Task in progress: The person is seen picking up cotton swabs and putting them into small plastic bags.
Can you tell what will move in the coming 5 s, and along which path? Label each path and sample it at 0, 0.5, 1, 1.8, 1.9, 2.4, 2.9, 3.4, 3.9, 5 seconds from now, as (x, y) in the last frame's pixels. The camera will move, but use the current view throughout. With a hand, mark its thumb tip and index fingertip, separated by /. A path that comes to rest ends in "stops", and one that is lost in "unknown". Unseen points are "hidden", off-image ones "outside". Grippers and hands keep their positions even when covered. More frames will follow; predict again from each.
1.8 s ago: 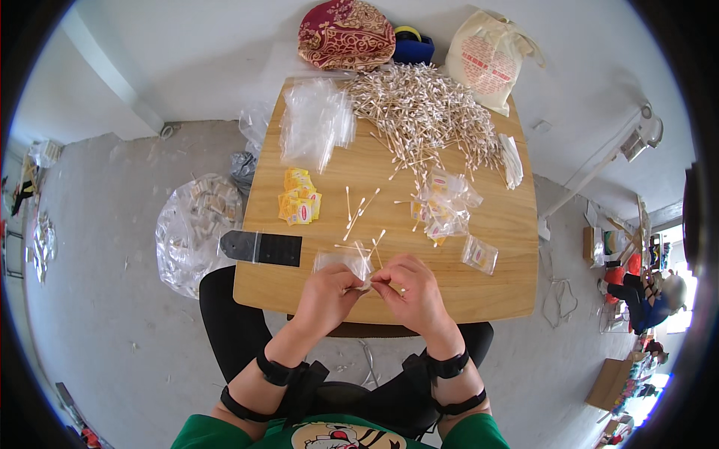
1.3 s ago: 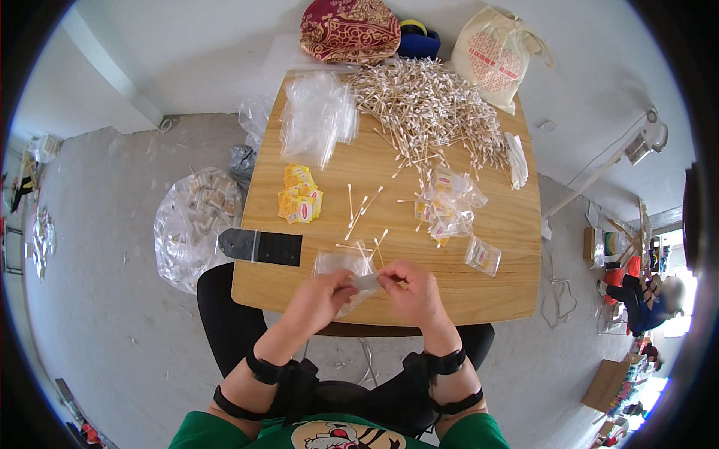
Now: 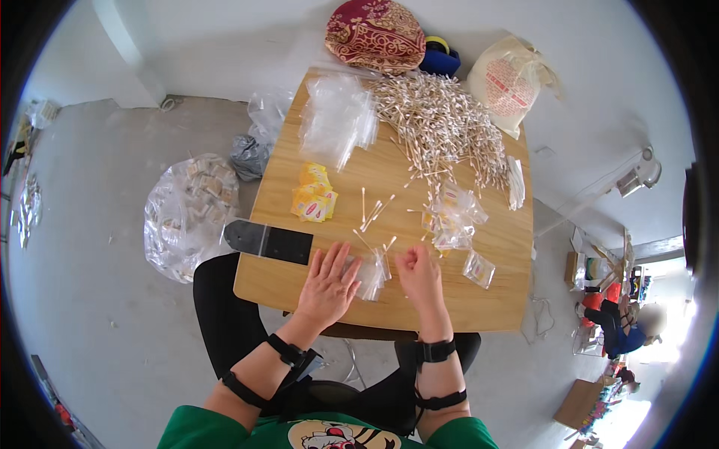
stack of small clear zip bags: (367, 275) (375, 279) (369, 289) (359, 279) (361, 283) (392, 261) (462, 229) (413, 251) (339, 147) (342, 140)
left hand: (358, 284)/(359, 258) (357, 279)/(359, 251) (344, 284)/(334, 245) (343, 276)/(332, 242) (346, 276)/(331, 239) (349, 277)/(345, 249) (381, 266)/(383, 232) (381, 240)/(382, 228) (325, 156)/(318, 147) (395, 263)/(405, 230)
right hand: (396, 254)/(407, 249) (368, 271)/(384, 264) (364, 284)/(377, 274) (356, 284)/(371, 272) (358, 283)/(371, 273) (389, 265)/(398, 266) (456, 232)/(461, 232) (414, 252)/(424, 245) (397, 256)/(412, 242) (423, 261)/(436, 256)

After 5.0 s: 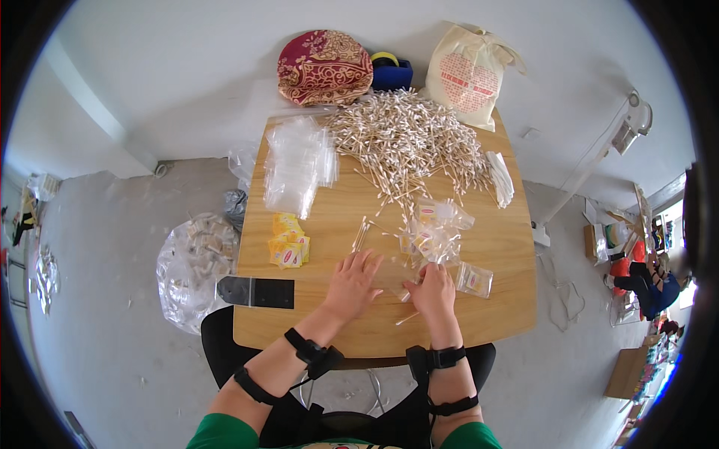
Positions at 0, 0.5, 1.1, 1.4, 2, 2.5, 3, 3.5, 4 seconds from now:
small clear zip bag: (393, 278) (375, 268) (293, 196) hidden hidden hidden hidden hidden hidden
small clear zip bag: hidden hidden hidden hidden hidden (341, 296) (350, 308) (344, 312) (338, 321)
left hand: (379, 291)/(380, 257) (354, 261)/(353, 239) (313, 229)/(313, 200) (379, 261)/(377, 227) (412, 259)/(420, 232) (345, 299)/(346, 285) (324, 305)/(324, 303) (306, 301)/(313, 302) (318, 296)/(318, 305)
right hand: (410, 282)/(423, 274) (398, 280)/(406, 271) (364, 252)/(356, 245) (418, 216)/(425, 200) (433, 248)/(443, 237) (410, 289)/(421, 275) (369, 308)/(371, 306) (370, 309)/(372, 310) (359, 315)/(361, 317)

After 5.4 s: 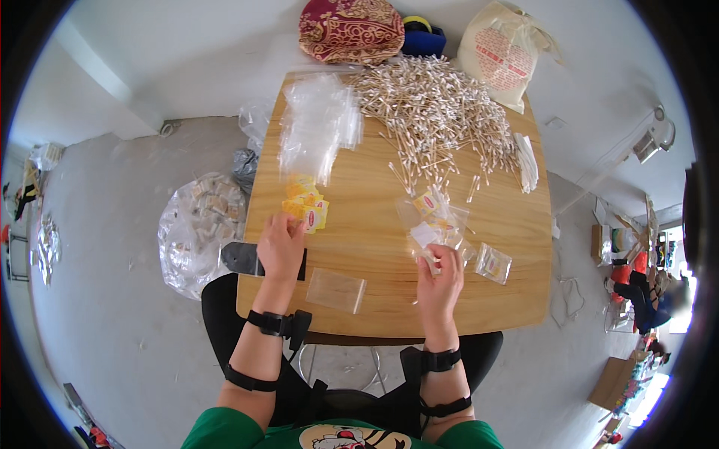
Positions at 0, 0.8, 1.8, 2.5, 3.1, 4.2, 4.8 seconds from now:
small clear zip bag: (427, 241) (422, 277) (387, 304) (342, 309) stops
small clear zip bag: hidden hidden hidden hidden (465, 233) (412, 299) (396, 311)
yellow paper label: (424, 235) (378, 248) (344, 285) (297, 266) hidden hidden hidden
left hand: (301, 225)/(295, 223) (373, 250)/(367, 243) (358, 278)/(350, 283) (308, 286)/(305, 284) (382, 284)/(372, 283) (392, 288)/(389, 289) (365, 286)/(368, 294)
right hand: (421, 259)/(432, 247) (421, 275)/(427, 263) (418, 276)/(424, 272) (409, 292)/(413, 300) (459, 228)/(477, 214) (420, 286)/(420, 286) (416, 297)/(407, 303)

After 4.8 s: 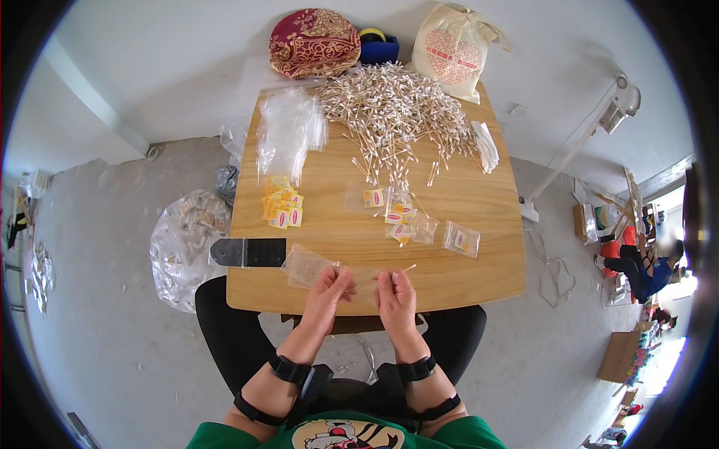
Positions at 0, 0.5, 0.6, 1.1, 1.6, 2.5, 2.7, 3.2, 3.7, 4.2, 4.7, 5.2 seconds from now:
small clear zip bag: (363, 281) (318, 273) (319, 273) (319, 273) hidden hidden hidden hidden hidden hidden hidden hidden
small clear zip bag: (365, 199) (365, 199) (365, 199) (352, 201) (341, 250) (337, 261) (340, 260) (340, 260) (340, 266) (314, 271) (338, 268) (338, 268)
yellow paper label: (373, 198) (373, 198) (373, 198) (361, 194) (332, 250) (342, 266) (346, 266) (346, 262) (345, 266) (359, 250) (310, 212) (291, 220)
left hand: (338, 268)/(341, 276) (301, 256)/(295, 257) (300, 255)/(292, 251) (313, 259)/(298, 242) (347, 254)/(339, 246) (341, 262)/(334, 273) (343, 263)/(336, 274) (342, 264)/(334, 274) (340, 269)/(334, 272) (316, 267)/(308, 248) (342, 287)/(333, 256) (350, 277)/(340, 245)
right hand: (385, 273)/(378, 280) (351, 267)/(358, 264) (369, 239)/(380, 225) (375, 205)/(380, 197) (367, 259)/(369, 251) (357, 259)/(358, 261) (355, 261)/(363, 270) (351, 264)/(355, 264) (359, 275)/(355, 271) (365, 253)/(364, 252) (306, 217)/(309, 207) (401, 214)/(415, 191)

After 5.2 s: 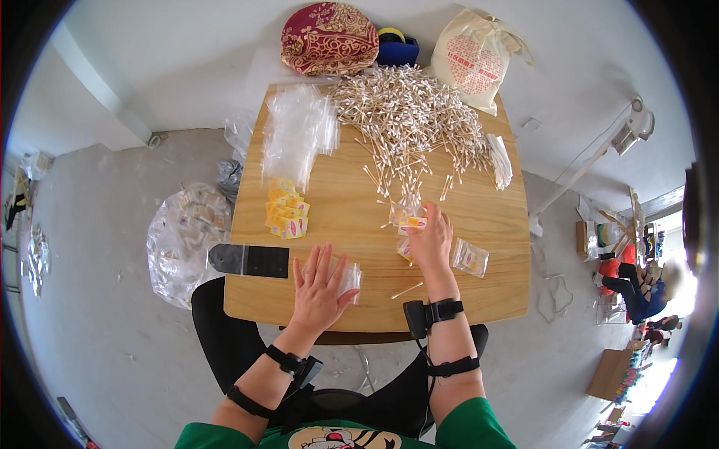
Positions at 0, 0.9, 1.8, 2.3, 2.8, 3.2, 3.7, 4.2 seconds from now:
small clear zip bag: (409, 219) (337, 271) (318, 275) stops
small clear zip bag: (428, 245) (428, 245) (428, 245) (428, 245) (434, 245) (424, 246) (376, 286) (344, 335)
yellow paper label: (413, 223) (379, 264) (351, 232) (305, 238) (292, 221) hidden hidden hidden
left hand: (353, 290)/(345, 257) (319, 258)/(321, 263) (290, 238)/(287, 238) (295, 233)/(292, 232) (298, 230)/(290, 220) (369, 266)/(360, 257) (360, 276)/(355, 279) (342, 324)/(337, 314)
right hand: (410, 227)/(426, 204) (372, 266)/(378, 252) (356, 236)/(356, 232) (307, 249)/(310, 246) (435, 246)/(451, 229) (427, 247)/(441, 232) (400, 268)/(397, 270) (352, 325)/(353, 321)

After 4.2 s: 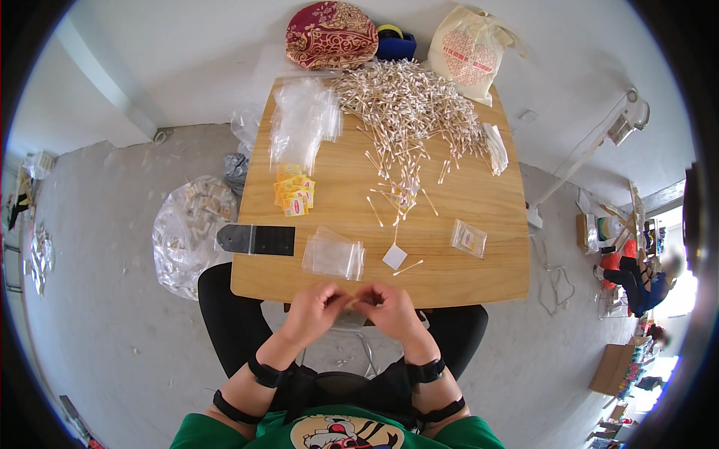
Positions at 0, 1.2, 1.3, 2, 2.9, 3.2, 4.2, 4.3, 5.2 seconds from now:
small clear zip bag: (351, 306) (330, 241) (331, 241) (349, 237) stops
yellow paper label: (394, 257) (389, 254) (388, 257) (297, 211) stops
yellow paper label: hidden hidden hidden hidden (408, 192) (411, 196) (419, 207) (412, 204) (408, 225)
yellow paper label: hidden hidden hidden hidden (395, 199) (397, 200) (397, 240) stops
left hand: (349, 300)/(343, 290) (348, 266)/(339, 243) (349, 264)/(345, 247) (287, 215)/(281, 206) (366, 210)/(368, 186) (393, 224)/(396, 196) (388, 243)/(385, 236) (383, 241)/(380, 237) (392, 250)/(384, 233)
right hand: (358, 302)/(359, 298) (391, 259)/(393, 257) (390, 261)/(392, 259) (406, 266)/(409, 258) (435, 199)/(438, 197) (419, 197)/(411, 186) (419, 219)/(431, 210) (414, 218)/(427, 209) (413, 227)/(417, 220)

